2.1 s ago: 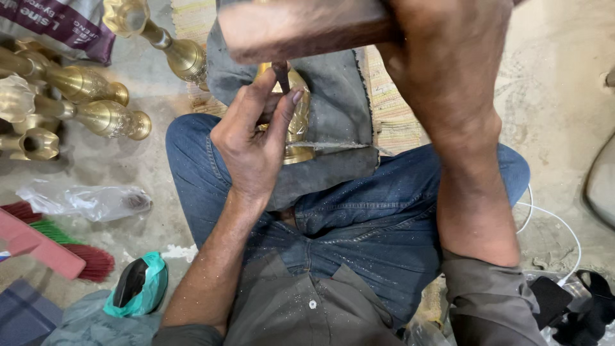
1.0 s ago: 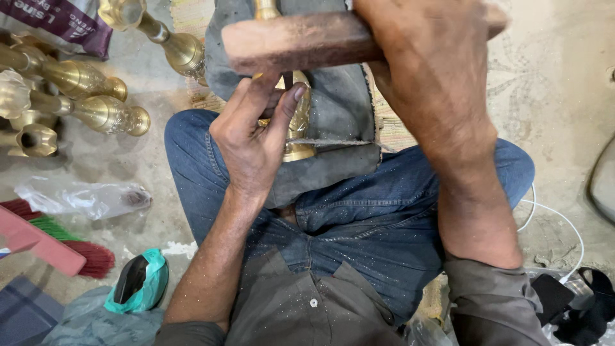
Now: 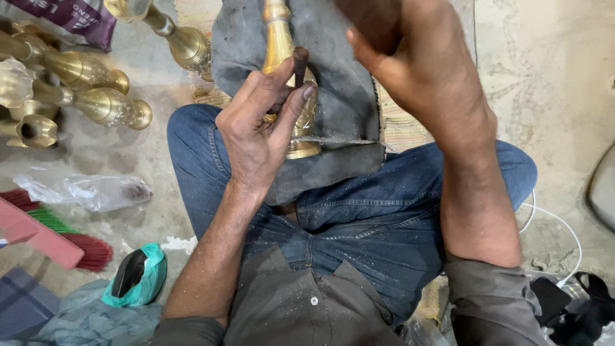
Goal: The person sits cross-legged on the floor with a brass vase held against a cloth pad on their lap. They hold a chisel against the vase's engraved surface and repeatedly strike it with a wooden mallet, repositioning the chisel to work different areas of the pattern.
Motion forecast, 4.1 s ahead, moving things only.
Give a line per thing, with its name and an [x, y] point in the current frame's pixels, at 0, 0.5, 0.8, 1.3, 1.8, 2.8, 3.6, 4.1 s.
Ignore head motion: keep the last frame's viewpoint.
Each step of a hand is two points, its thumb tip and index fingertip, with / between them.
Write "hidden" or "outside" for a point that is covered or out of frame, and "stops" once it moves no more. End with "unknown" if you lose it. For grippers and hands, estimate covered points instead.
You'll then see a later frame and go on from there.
wooden mallet: [375, 19] [353, 33] [367, 15] [374, 18] [355, 33] [345, 41] [312, 51] [384, 22]
metal chisel: [299, 73] [300, 78] [302, 74] [304, 74] [304, 80] [303, 84] [246, 34] [320, 48]
engraved brass vase: [291, 83] [291, 83] [291, 83] [291, 83] [291, 83] [291, 83] [289, 78] [279, 68]
left hand: [310, 93]/[292, 59] [312, 93]/[296, 67] [311, 94]/[293, 62] [311, 95]/[298, 63] [312, 97]/[298, 69] [311, 99]/[301, 74] [247, 30]/[243, 5] [317, 75]/[324, 38]
right hand: [357, 42]/[378, 5] [373, 47]/[375, 16] [368, 43]/[377, 3] [373, 41]/[377, 18] [373, 48]/[376, 13] [357, 42]/[372, 11] [305, 98]/[332, 54] [385, 53]/[402, 13]

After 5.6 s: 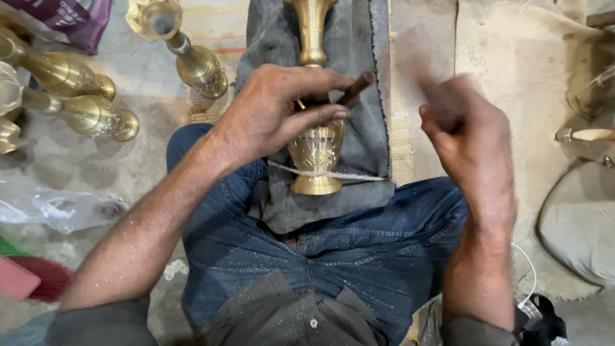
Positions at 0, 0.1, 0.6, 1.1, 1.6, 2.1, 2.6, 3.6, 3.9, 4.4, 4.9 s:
wooden mallet: [434, 91] [431, 86] [399, 14] [342, 49] [325, 76] [342, 58] [356, 47] [434, 27] [439, 45] [435, 107] [444, 136]
metal chisel: [348, 95] [343, 92] [307, 82] [283, 115] [281, 139] [289, 122] [284, 114] [337, 83] [347, 92] [365, 108] [370, 120]
left hand: [342, 119]/[350, 85] [339, 115]/[344, 80] [316, 106]/[305, 76] [301, 117]/[283, 121] [304, 124]/[283, 121] [314, 117]/[294, 119] [313, 110]/[292, 107] [341, 112]/[340, 76] [347, 116]/[349, 78] [357, 132]/[371, 103] [356, 138]/[377, 112]
right hand: [422, 111]/[446, 95] [425, 107]/[448, 91] [409, 35]/[411, 2] [414, 39]/[355, 2] [380, 54]/[376, 24] [396, 37]/[365, 5] [414, 25]/[394, 10] [427, 57]/[446, 23] [426, 68]/[444, 44] [424, 108]/[442, 105] [419, 132]/[431, 136]

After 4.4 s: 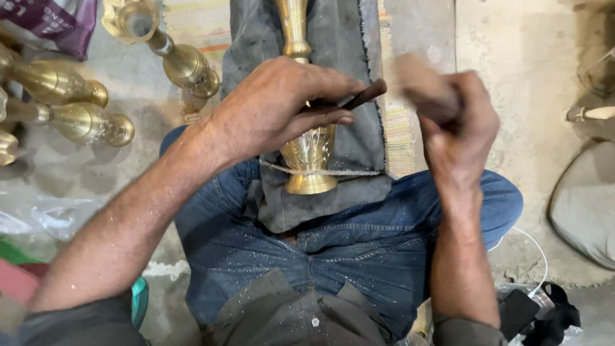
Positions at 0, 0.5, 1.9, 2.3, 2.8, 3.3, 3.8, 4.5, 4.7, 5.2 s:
wooden mallet: [432, 94] [444, 124] [424, 95] [416, 95] [440, 79] [443, 75] [419, 82] [415, 80] [405, 75] [437, 35]
metal chisel: [356, 100] [362, 112] [344, 101] [341, 100] [340, 94] [340, 94] [339, 97] [324, 87] [312, 89] [315, 87]
left hand: [349, 125]/[362, 94] [348, 131]/[370, 104] [336, 128]/[344, 96] [333, 124]/[342, 94] [329, 122]/[339, 85] [331, 121]/[341, 82] [329, 122]/[339, 89] [319, 110]/[329, 77] [311, 109]/[317, 73] [314, 113]/[317, 73]
right hand: [421, 96]/[439, 91] [418, 121]/[430, 124] [417, 109]/[443, 100] [420, 112]/[444, 103] [425, 103]/[448, 88] [418, 100]/[441, 88] [411, 103]/[438, 89] [419, 95]/[440, 84] [409, 92]/[425, 68] [442, 74]/[449, 57]

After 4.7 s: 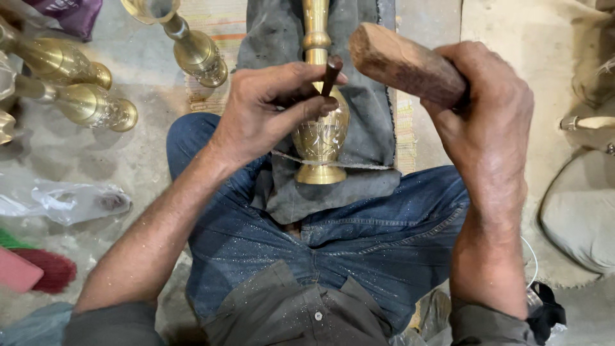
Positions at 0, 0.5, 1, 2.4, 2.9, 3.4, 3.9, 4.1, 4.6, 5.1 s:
wooden mallet: [421, 73] [455, 36] [431, 38] [401, 21] [381, 41] [360, 10] [343, 15] outside [350, 32] [353, 32]
metal chisel: [329, 82] [331, 81] [330, 79] [311, 46] [333, 74] [314, 68] [319, 67] stops
left hand: [326, 102]/[335, 66] [328, 106]/[335, 66] [328, 106]/[335, 69] [318, 73]/[319, 44] [331, 96]/[338, 71] [326, 81]/[320, 57] [329, 83]/[323, 56] [327, 84]/[320, 56] [328, 85]/[321, 61] [328, 85]/[320, 63]
right hand: [423, 90]/[441, 67] [456, 74]/[466, 57] [435, 63]/[456, 38] [394, 43]/[418, 34] [380, 61]/[392, 37] [368, 37]/[379, 13] [360, 37]/[367, 5] [355, 33]/outside [364, 53]/[368, 31] [369, 51]/[371, 24]

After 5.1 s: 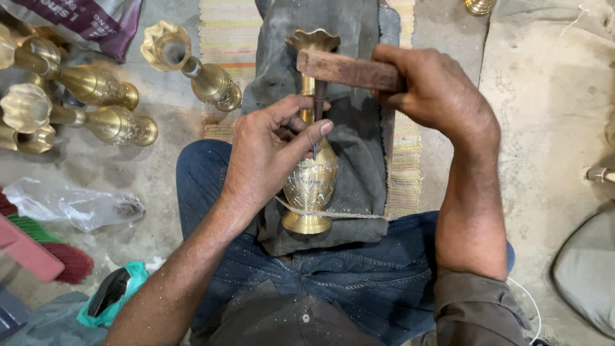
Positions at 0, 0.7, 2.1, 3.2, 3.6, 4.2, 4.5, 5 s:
wooden mallet: [361, 73] [368, 62] [394, 36] [374, 54] [374, 67] [369, 73] [390, 42] [365, 68]
right hand: [375, 92]/[379, 67] [371, 89]/[374, 60] [368, 72]/[394, 62] [369, 94]/[376, 71] [372, 93]/[380, 72] [376, 93]/[385, 69] [375, 92]/[378, 66] [371, 88]/[387, 69]

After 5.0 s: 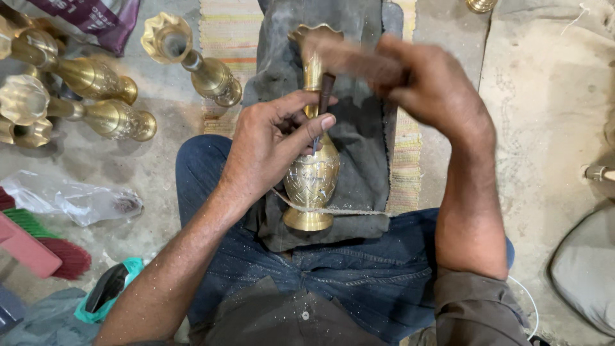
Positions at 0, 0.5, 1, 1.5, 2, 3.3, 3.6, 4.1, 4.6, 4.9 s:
wooden mallet: [367, 63] [388, 39] [358, 68] [368, 61] [399, 39] [382, 39] [365, 59] [409, 47] [376, 73] [384, 61]
right hand: [373, 84]/[389, 65] [367, 78]/[375, 56] [367, 82]/[387, 69] [378, 84]/[389, 62] [374, 82]/[388, 62] [371, 82]/[399, 49] [377, 84]/[376, 51] [377, 76]/[391, 62] [385, 92]/[397, 79] [380, 91]/[390, 73]

